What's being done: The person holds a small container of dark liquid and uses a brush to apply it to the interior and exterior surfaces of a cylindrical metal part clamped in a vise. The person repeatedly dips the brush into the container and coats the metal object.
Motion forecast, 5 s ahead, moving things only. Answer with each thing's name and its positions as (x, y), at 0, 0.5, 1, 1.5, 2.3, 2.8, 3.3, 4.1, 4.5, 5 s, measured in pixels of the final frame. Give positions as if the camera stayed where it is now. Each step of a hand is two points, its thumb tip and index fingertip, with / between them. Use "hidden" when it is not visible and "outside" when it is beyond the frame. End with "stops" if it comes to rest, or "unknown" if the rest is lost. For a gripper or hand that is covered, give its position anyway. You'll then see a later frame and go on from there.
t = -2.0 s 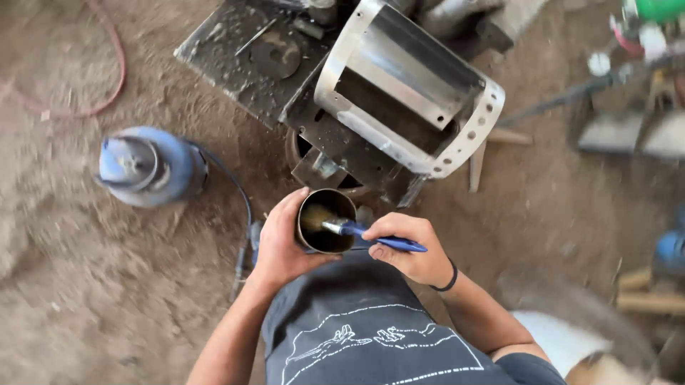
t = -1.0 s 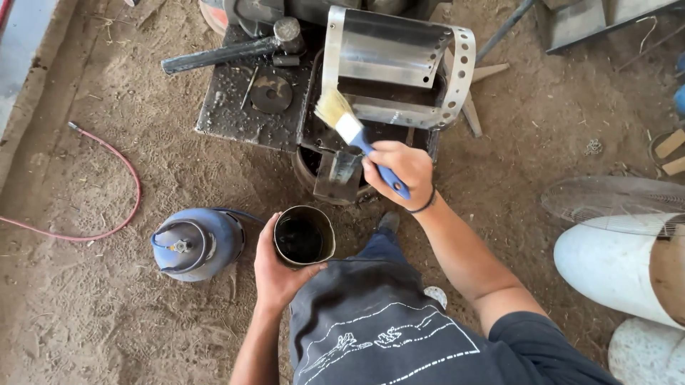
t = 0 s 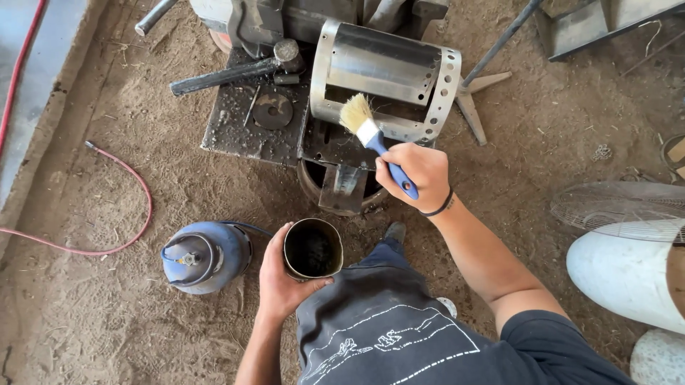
blue-handled paintbrush: (376, 143) (338, 133) (356, 136) (327, 125) (405, 159) (323, 137) (408, 170) (474, 164) (506, 110) (509, 62)
small metal can of dark liquid: (312, 249) (317, 253) (301, 255) (307, 254) (294, 256) (304, 257) (290, 257) (304, 249) (308, 252) (321, 239)
left hand: (332, 280)/(288, 226) (333, 282)/(292, 228) (322, 284)/(276, 233) (323, 284)/(279, 233) (307, 289)/(271, 229) (316, 291)/(284, 229) (304, 290)/(267, 231) (318, 282)/(282, 223) (323, 283)/(286, 225) (340, 267)/(294, 217)
right hand: (375, 157)/(379, 158) (341, 149)/(350, 153) (353, 147)/(362, 154) (330, 143)/(338, 144) (405, 178)/(403, 181) (337, 159)/(333, 159) (421, 190)/(418, 187) (489, 167)/(489, 162) (533, 87)/(532, 96) (544, 22)/(543, 45)

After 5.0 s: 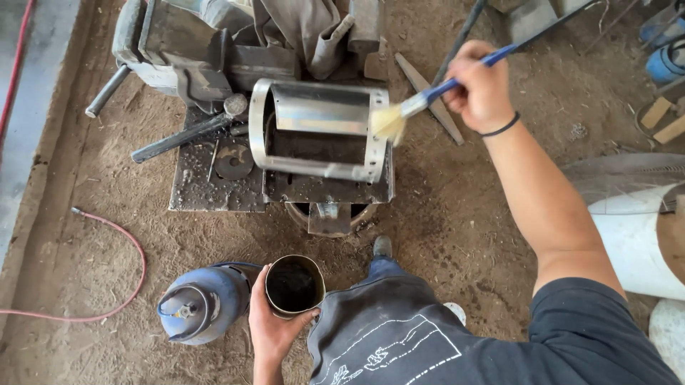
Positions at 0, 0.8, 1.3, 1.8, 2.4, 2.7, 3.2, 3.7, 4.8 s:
blue-handled paintbrush: (433, 94) (371, 93) (296, 88) (299, 319) (309, 222) (357, 198) (334, 193) (297, 190) (287, 192)
small metal can of dark liquid: (294, 284) (303, 283) (278, 308) (281, 310) (272, 314) (263, 316) (261, 317) (261, 323) (256, 323)
left hand: (317, 309)/(264, 267) (325, 310)/(275, 266) (299, 336)/(253, 287) (302, 342)/(257, 289) (295, 343)/(242, 298) (288, 343)/(232, 302) (286, 346)/(231, 302) (286, 351)/(231, 308) (277, 348)/(228, 308)
right hand: (456, 54)/(459, 75) (384, 74)/(386, 81) (305, 70)/(311, 81) (288, 325)/(290, 319) (322, 238)/(323, 233) (360, 206)/(368, 205) (343, 212)/(349, 205) (307, 212)/(312, 203) (289, 202)/(296, 206)

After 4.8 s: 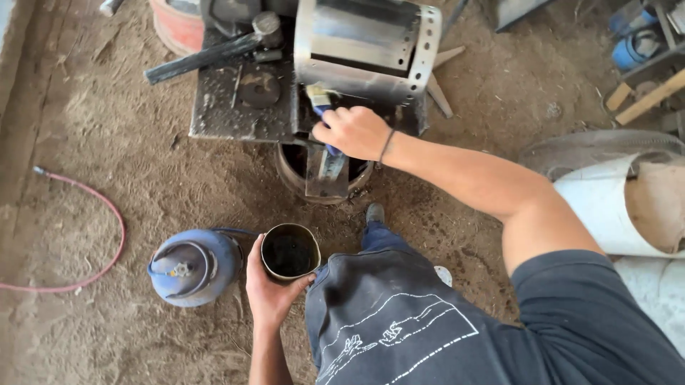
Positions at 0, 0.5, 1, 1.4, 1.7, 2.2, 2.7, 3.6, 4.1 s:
blue-handled paintbrush: (324, 115) (427, 111) (436, 94) (385, 106) (369, 127) (349, 243) (372, 154) (357, 7) (374, 16)
small metal can of dark liquid: (290, 251) (296, 240) (294, 240) (293, 248) (291, 259) (318, 250) (308, 251) (284, 261) (291, 252)
left hand: (313, 275)/(259, 237) (316, 264)/(266, 224) (315, 264)/(265, 222) (313, 273)/(260, 231) (313, 280)/(260, 240) (339, 275)/(289, 230) (330, 281)/(277, 233) (309, 283)/(251, 248) (312, 274)/(260, 233)
right hand: (326, 126)/(332, 131) (437, 131)/(435, 131) (446, 106)/(442, 103) (396, 118)/(393, 117) (378, 131)/(376, 132) (337, 245)/(337, 242) (381, 145)/(379, 150) (356, 20)/(364, 27) (383, 26)/(384, 30)

